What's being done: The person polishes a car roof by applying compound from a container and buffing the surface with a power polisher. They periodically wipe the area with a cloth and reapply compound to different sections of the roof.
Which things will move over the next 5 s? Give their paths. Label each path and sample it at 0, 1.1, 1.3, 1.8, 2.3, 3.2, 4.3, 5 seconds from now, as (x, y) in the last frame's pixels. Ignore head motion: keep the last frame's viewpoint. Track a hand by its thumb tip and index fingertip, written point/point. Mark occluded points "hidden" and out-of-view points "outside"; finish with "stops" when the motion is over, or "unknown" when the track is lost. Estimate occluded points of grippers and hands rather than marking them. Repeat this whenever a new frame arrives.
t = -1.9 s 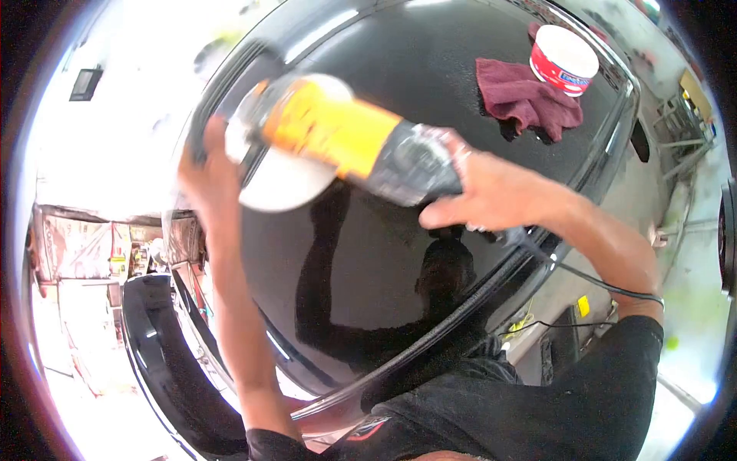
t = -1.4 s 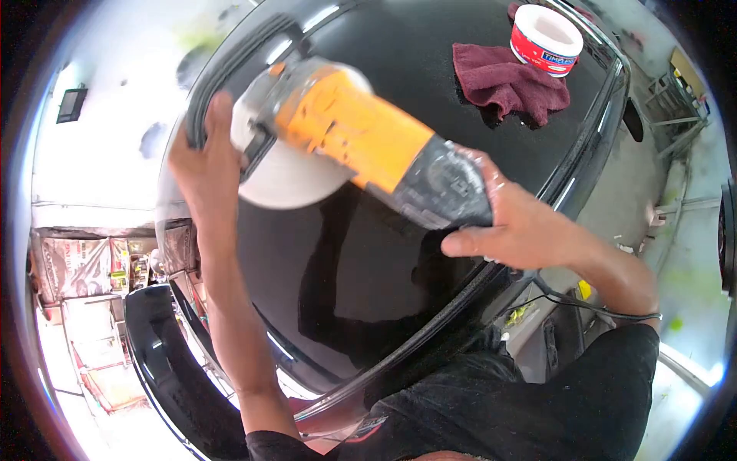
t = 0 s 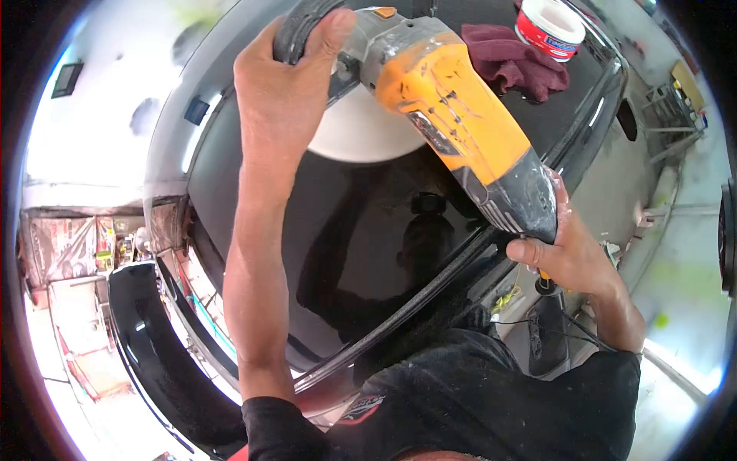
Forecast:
yellow power polisher: (449, 113) (380, 123) (382, 47) (180, 197) (154, 229) (191, 73) (212, 81) (285, 27)
left hand: (334, 27)/(322, 37) (222, 58)/(237, 100) outside (117, 213)/(138, 221) (109, 257)/(126, 265) (134, 102)/(156, 104) (162, 98)/(157, 104) (188, 71)/(203, 75)
right hand: (505, 257)/(527, 166) (463, 252)/(472, 157) (464, 154)/(474, 97) (253, 241)/(247, 164) (198, 248)/(197, 189) (224, 66)/(251, 22) (270, 55)/(290, 24) outside

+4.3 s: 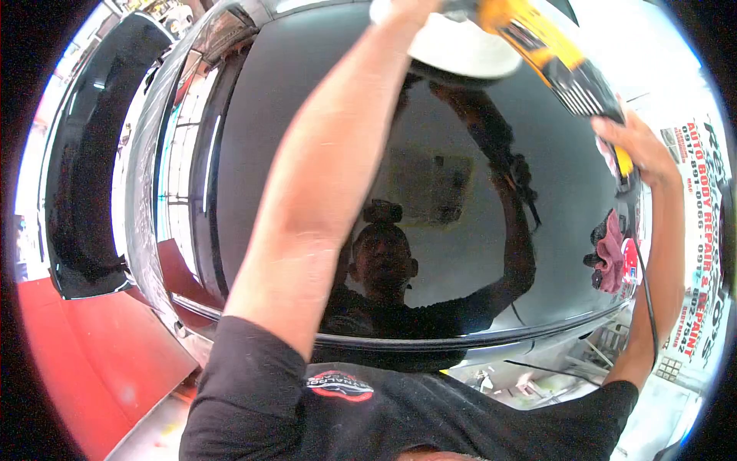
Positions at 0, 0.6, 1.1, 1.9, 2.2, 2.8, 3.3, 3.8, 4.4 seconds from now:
yellow power polisher: (536, 40) (617, 131) (368, 50) (658, 224) (650, 280) outside (579, 452) outside outside
left hand: outside (582, 43)/(561, 46) (151, 26)/(169, 34) (675, 152)/(643, 136) (667, 220)/(636, 198) (106, 442)/(114, 404) outside outside outside
right hand: (606, 135)/(607, 118) (658, 229)/(663, 198) (437, 75)/(447, 27) (656, 306)/(668, 272) (646, 349)/(666, 301) outside (587, 453)/(620, 411) outside/(612, 452) outside

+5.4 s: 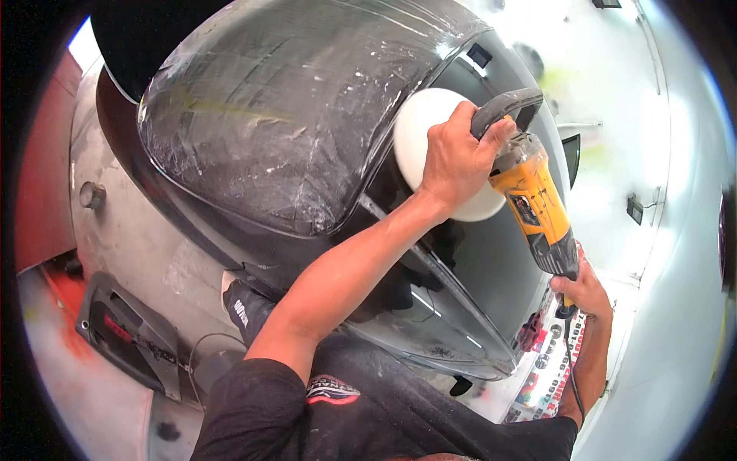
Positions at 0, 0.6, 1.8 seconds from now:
yellow power polisher: (532, 198) (522, 231) outside
left hand: (513, 124)/(487, 132) (523, 112)/(485, 102) unknown
right hand: (551, 281)/(564, 239) (520, 320)/(542, 282) outside

